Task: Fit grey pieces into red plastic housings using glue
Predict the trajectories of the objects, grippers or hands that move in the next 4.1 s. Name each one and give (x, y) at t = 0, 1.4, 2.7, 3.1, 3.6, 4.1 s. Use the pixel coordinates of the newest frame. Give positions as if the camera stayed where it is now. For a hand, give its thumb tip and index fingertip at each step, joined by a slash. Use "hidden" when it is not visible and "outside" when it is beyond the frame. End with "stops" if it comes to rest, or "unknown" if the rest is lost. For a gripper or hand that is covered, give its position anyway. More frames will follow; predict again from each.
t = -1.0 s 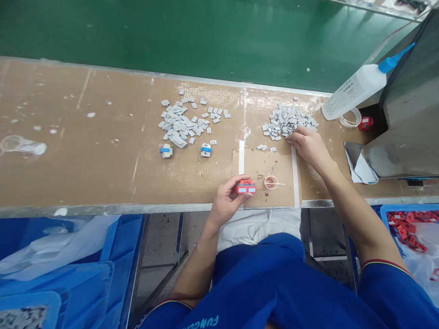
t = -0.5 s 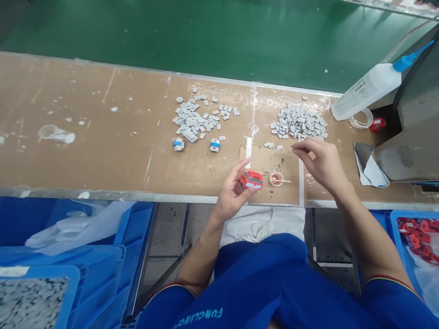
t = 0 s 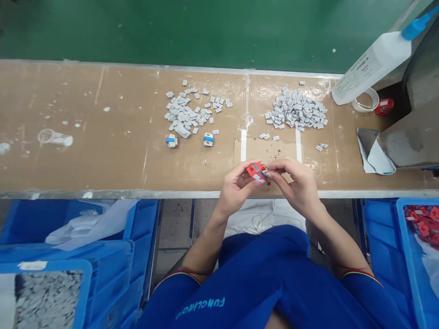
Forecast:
red plastic housing: (256, 171) (256, 178) (247, 177) (248, 176) (250, 178) (246, 190)
left hand: (263, 182)/(261, 162) (259, 188)/(263, 168) (248, 189)/(253, 168) (251, 188)/(256, 170) (252, 190)/(260, 169) (247, 196)/(254, 185)
right hand: (268, 172)/(266, 172) (266, 183)/(261, 185) (258, 185)/(254, 190) (258, 181)/(260, 190) (260, 186)/(259, 191) (255, 195)/(258, 205)

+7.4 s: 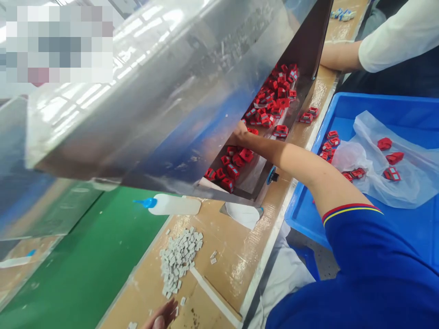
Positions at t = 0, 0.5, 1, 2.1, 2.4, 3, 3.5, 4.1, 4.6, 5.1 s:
bunch of red plastic housings: hidden hidden (277, 281) (147, 312) stops

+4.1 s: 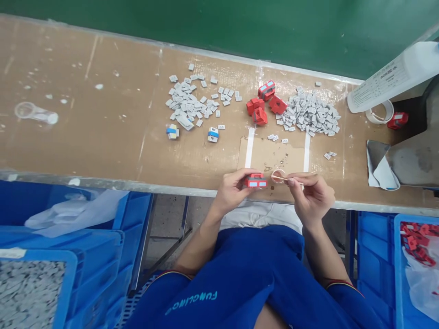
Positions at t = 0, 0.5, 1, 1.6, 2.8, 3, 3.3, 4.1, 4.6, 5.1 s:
red plastic housing: (256, 181) (257, 181) (255, 181) (255, 179) (250, 200) (256, 203) (264, 206) (269, 194) stops
thin glue applicator stick: (283, 179) (269, 178) (272, 176) (286, 181) stops
small grey piece: hidden hidden hidden hidden (299, 151) (279, 216) (274, 213) (278, 196) hidden hidden
left hand: (262, 187)/(261, 175) (263, 187)/(262, 176) (262, 187)/(260, 175) (261, 187)/(259, 173) (256, 213)/(254, 179) (263, 220)/(260, 190) (270, 224)/(269, 193) (272, 204)/(275, 180) (267, 200)/(277, 183) (269, 210)/(276, 188)
right hand: (286, 181)/(292, 184) (268, 180)/(271, 185) (277, 179)/(280, 181) (294, 154)/(286, 152) (299, 157)/(291, 157) (281, 222)/(278, 223) (278, 211)/(276, 216) (283, 199)/(278, 199) (281, 203)/(274, 206) (280, 210)/(276, 210)

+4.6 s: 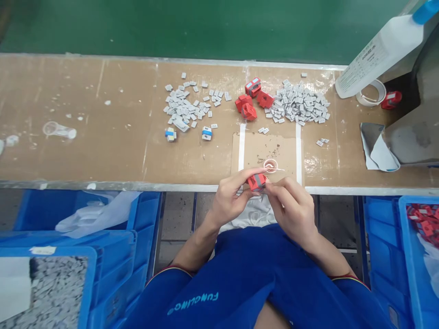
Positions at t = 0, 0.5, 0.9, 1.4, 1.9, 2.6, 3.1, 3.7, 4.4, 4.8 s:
red plastic housing: (257, 181) (259, 183) (259, 183) (252, 192) (248, 191) (246, 184) (239, 183) (241, 181) (244, 185) (242, 188)
left hand: (258, 188)/(265, 170) (260, 197)/(264, 174) (259, 195)/(264, 178) (252, 201)/(260, 181) (248, 200)/(255, 181) (247, 197)/(252, 177) (236, 193)/(247, 171) (242, 194)/(245, 169) (247, 195)/(251, 173) (245, 196)/(247, 178)
right hand: (270, 187)/(263, 191) (270, 195)/(265, 195) (267, 191)/(267, 199) (261, 199)/(257, 203) (256, 198)/(254, 203) (254, 191)/(254, 199) (251, 197)/(245, 193) (252, 189)/(249, 193) (253, 190)/(254, 197) (252, 191)/(254, 202)

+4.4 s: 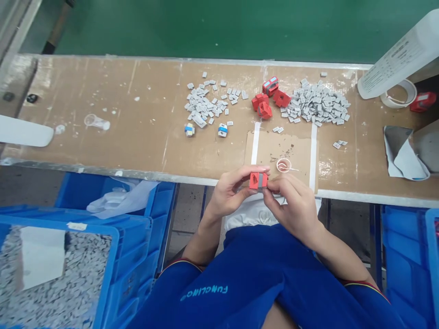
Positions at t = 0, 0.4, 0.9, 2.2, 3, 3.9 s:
red plastic housing: (259, 181) (256, 184) (254, 182) (245, 183) (255, 185) (274, 183)
left hand: (260, 191)/(266, 169) (258, 192)/(262, 174) (255, 192)/(253, 176) (245, 192)/(248, 174) (249, 193)/(256, 175) (262, 188)/(273, 184)
right hand: (267, 187)/(267, 194) (266, 187)/(267, 199) (258, 194)/(258, 193) (255, 191)/(254, 196) (255, 193)/(254, 177) (275, 191)/(272, 172)

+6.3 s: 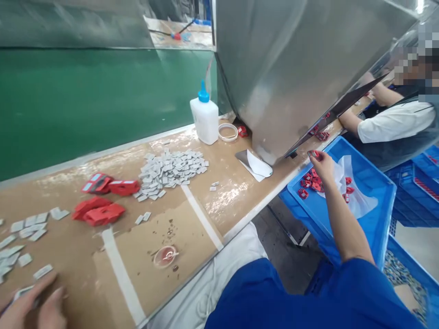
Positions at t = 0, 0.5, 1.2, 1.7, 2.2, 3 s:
thin glue applicator stick: (169, 255) (169, 255) (169, 255) (169, 255) (162, 266) (176, 246)
white block with blue tape: (14, 321) (32, 310) outside stops
red plastic housing: hidden hidden (104, 215) (119, 248) (96, 302) (142, 286)

